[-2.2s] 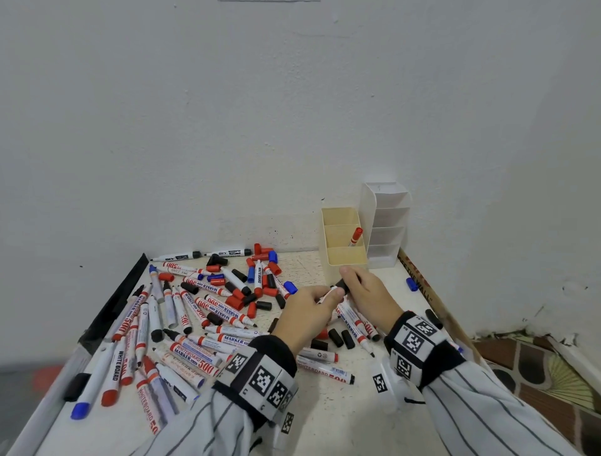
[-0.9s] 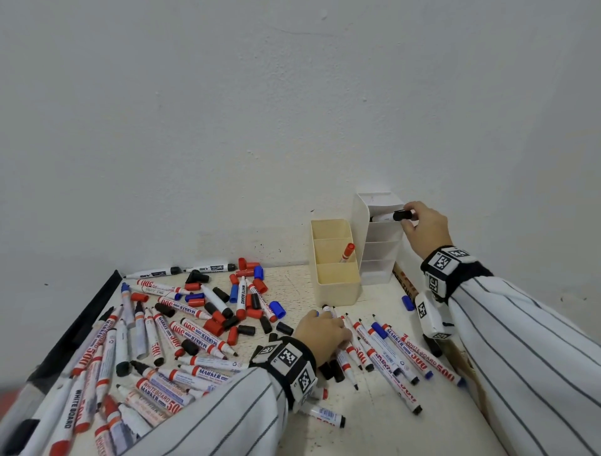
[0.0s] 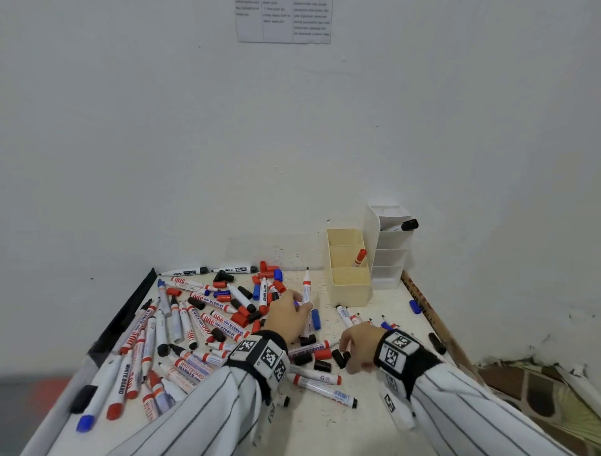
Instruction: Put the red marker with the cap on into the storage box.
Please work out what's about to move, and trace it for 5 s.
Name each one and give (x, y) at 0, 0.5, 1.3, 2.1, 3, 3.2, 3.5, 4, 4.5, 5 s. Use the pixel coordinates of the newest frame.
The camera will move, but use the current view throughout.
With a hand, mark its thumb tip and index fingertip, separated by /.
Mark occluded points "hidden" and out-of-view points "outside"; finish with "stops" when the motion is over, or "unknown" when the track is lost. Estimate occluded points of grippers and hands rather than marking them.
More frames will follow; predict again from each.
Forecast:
red-banded marker with black tip: (307, 291) (294, 321) (309, 330) (261, 326) (329, 250) (355, 248) (358, 256) (356, 261) stops
black marker cap: (345, 356) (343, 315) (328, 319) (278, 304) (346, 236) (365, 234) (367, 245) (360, 256) stops
red whiteboard marker: hidden hidden hidden hidden hidden hidden (190, 328) (209, 348) (205, 345) (225, 332)
left hand: (309, 297)/(301, 293) (287, 327)/(287, 318) (312, 329)/(310, 323) (201, 345)/(203, 346) (183, 352)/(182, 368) (189, 339)/(181, 347) (197, 331)/(193, 333) (209, 330)/(207, 324) (207, 334)/(204, 327) (223, 336)/(226, 325)
right hand: (349, 369)/(342, 351) (344, 318)/(336, 303) (326, 298)/(332, 325) (278, 287)/(279, 302) (342, 234)/(342, 230) (364, 232)/(364, 229) (365, 247)/(365, 243) (320, 273)/(314, 271) (242, 333)/(243, 330) (251, 313)/(244, 308)

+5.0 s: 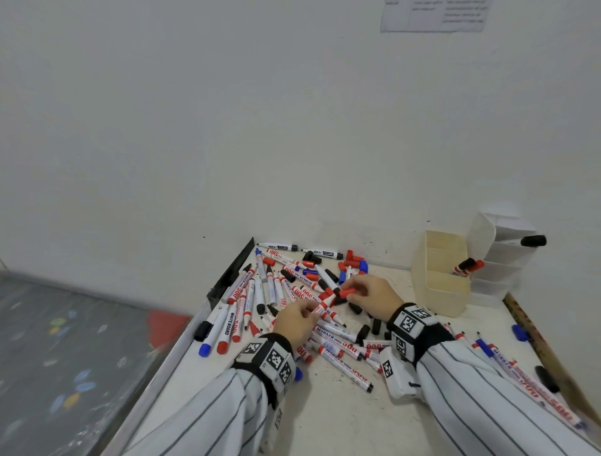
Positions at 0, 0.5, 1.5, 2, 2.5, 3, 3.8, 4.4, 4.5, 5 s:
red-banded marker with black tip: (459, 269) (459, 269) (459, 269) (459, 269) (464, 259) (470, 248) (444, 240) (435, 247) (435, 247) hidden
black marker cap: (467, 264) (467, 264) (467, 264) (467, 264) (474, 248) (480, 232) (454, 230) (437, 241) stops
red whiteboard marker: (322, 307) (355, 319) (398, 310) (452, 252) (450, 268) (461, 271) stops
red marker cap: (347, 292) (376, 309) (412, 302) (479, 238) (462, 262) (470, 267) stops
red-banded marker with black tip: (393, 344) (393, 344) (393, 344) (393, 344) (393, 344) (389, 301) (353, 285) (360, 294) stops
left hand: (318, 310)/(320, 301) (347, 321)/(353, 311) (402, 304)/(402, 327) (391, 333)/(390, 323) (386, 339)/(384, 336) (379, 306)/(377, 304) (354, 286)/(348, 280) (361, 294)/(355, 288) (361, 296)/(356, 289) (361, 302)/(354, 293)
right hand: (346, 295)/(340, 289) (375, 312)/(367, 304) (411, 282)/(414, 305) (471, 236)/(468, 233) (461, 267)/(463, 254) (484, 222)/(486, 221) (457, 228)/(451, 225) (425, 285)/(423, 278) (433, 286)/(425, 280) (431, 355)/(418, 343)

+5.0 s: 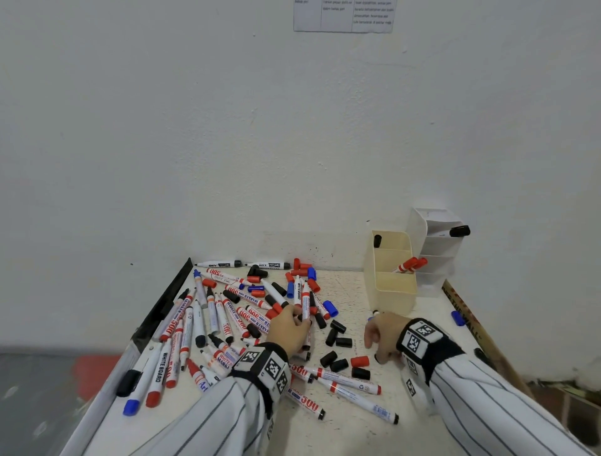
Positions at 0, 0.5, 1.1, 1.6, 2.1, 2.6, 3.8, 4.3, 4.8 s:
red-banded marker with black tip: (306, 305) (319, 314) (325, 336) (329, 331) (335, 328) (370, 311) (388, 236) hidden hidden
black marker cap: (379, 356) (373, 314) (350, 305) (353, 316) (349, 313) (395, 286) (398, 223) (391, 233) (384, 242)
red-banded marker with black end: (362, 402) (362, 402) (362, 402) (362, 402) (362, 402) (362, 402) (308, 292) (298, 307) (270, 294)
left hand: (308, 315)/(301, 306) (314, 327)/(311, 318) (312, 342)/(316, 330) (333, 332)/(332, 323) (335, 320)/(335, 347) (352, 393)/(350, 384) (305, 275)/(299, 281) (298, 280)/(296, 279) (276, 298)/(279, 291)
right hand: (381, 359)/(368, 348) (367, 306)/(366, 304) (357, 305)/(349, 296) (351, 296)/(362, 326) (348, 292)/(353, 318) (394, 271)/(399, 291) (394, 221)/(391, 219) (373, 245)/(366, 243) (323, 350)/(321, 343)

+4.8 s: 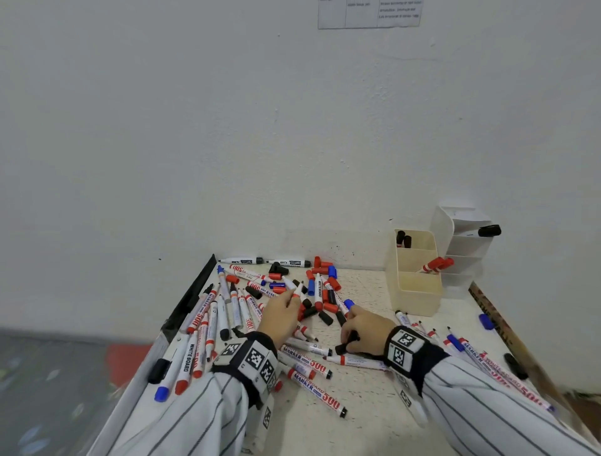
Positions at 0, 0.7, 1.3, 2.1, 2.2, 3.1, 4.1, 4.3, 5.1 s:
red-banded marker with black end: (293, 291) (277, 314) (311, 318) (360, 314) (364, 316) (436, 218) hidden hidden hidden
black marker cap: (352, 337) (325, 284) (335, 295) (365, 297) (369, 297) (443, 194) (402, 243) stops
red 500 whiteboard marker: (360, 362) (360, 362) (360, 362) (360, 362) (360, 362) (360, 362) (327, 309) (313, 311) (316, 317)
black marker cap: hidden hidden hidden hidden hidden hidden (358, 354) (358, 354) (373, 294)
left hand: (298, 295)/(301, 289) (297, 318)/(297, 303) (312, 320)/(314, 304) (346, 310)/(350, 307) (349, 310)/(354, 318) (348, 369)/(342, 351) (322, 275)/(321, 277) (312, 272)/(315, 275) (318, 318)/(315, 304)
right hand: (345, 348)/(343, 341) (321, 290)/(322, 281) (332, 299)/(327, 292) (361, 275)/(372, 303) (363, 278)/(373, 304) (434, 194)/(435, 194) (417, 246)/(412, 251) (378, 273)/(372, 272) (371, 294)/(372, 287)

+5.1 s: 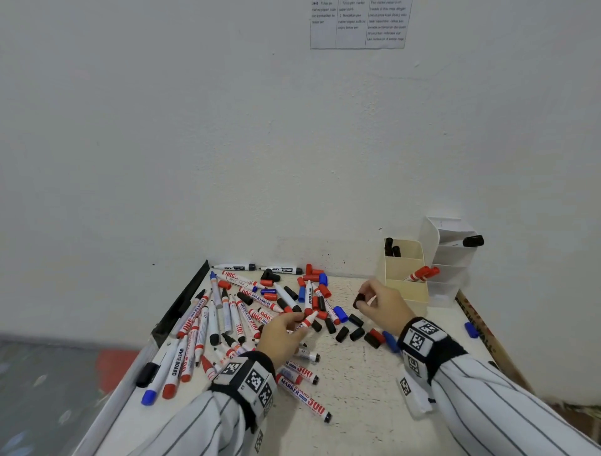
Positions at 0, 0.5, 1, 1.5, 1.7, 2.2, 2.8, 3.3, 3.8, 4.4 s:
red 500 whiteboard marker: (305, 323) (322, 335) (330, 329) (316, 332) (307, 344) (316, 330) (287, 338) (290, 341) (307, 337) (317, 341)
black marker cap: (360, 301) (339, 318) (342, 317) (328, 316) (327, 310) hidden hidden (375, 311) stops
red marker cap: (377, 336) hidden hidden hidden hidden hidden hidden (376, 334) (373, 308) (334, 333)
left hand: (305, 324)/(304, 310) (329, 340)/(328, 320) (328, 326)/(338, 338) (318, 315)/(320, 339) (318, 313)/(331, 334) (321, 330)/(325, 326) (309, 322)/(296, 351) (291, 344)/(290, 334) (307, 346)/(309, 321) (317, 341)/(321, 332)
right hand: (358, 300)/(358, 293) (342, 318)/(339, 312) (337, 293)/(352, 318) (327, 296)/(331, 319) (323, 291)/(332, 313) (320, 316)/(335, 336) (319, 306)/(330, 332) (377, 326)/(373, 319) (373, 310)/(365, 299) (333, 321)/(335, 336)

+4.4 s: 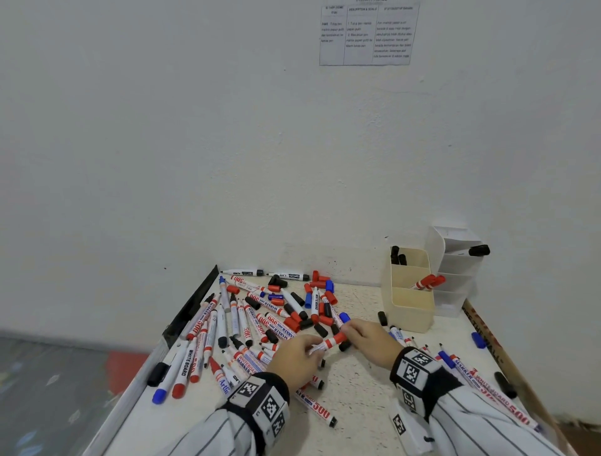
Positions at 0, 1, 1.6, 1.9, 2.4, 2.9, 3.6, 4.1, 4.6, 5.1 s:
red 500 whiteboard marker: (323, 346) (335, 331) (423, 275) (411, 278) (409, 282) stops
red marker cap: (340, 338) (350, 307) (433, 259) (421, 271) (418, 275) stops
red-banded whiteboard marker: (315, 376) (315, 376) (315, 376) (315, 376) (315, 376) (315, 376) (304, 367) (312, 391) (310, 395) (314, 396)
black marker cap: (376, 348) (376, 348) (376, 348) (376, 348) (376, 348) (369, 345) (358, 340) (358, 348) (344, 358) (343, 363)
left hand: (323, 346)/(328, 337) (328, 322)/(337, 333) (312, 358)/(319, 360) (316, 362)/(323, 360) (323, 366)/(316, 367) (330, 354)/(317, 357) (301, 363)/(306, 358) (318, 375)/(320, 385) (306, 382)/(315, 387) (326, 379)/(324, 371)
right hand: (339, 326)/(341, 341) (348, 295)/(347, 307) (430, 259)/(431, 254) (416, 271)/(418, 268) (400, 285)/(396, 282) (378, 345)/(368, 333) (357, 342)/(350, 337) (359, 348)/(353, 337) (348, 358)/(338, 349) (341, 339)/(348, 366)

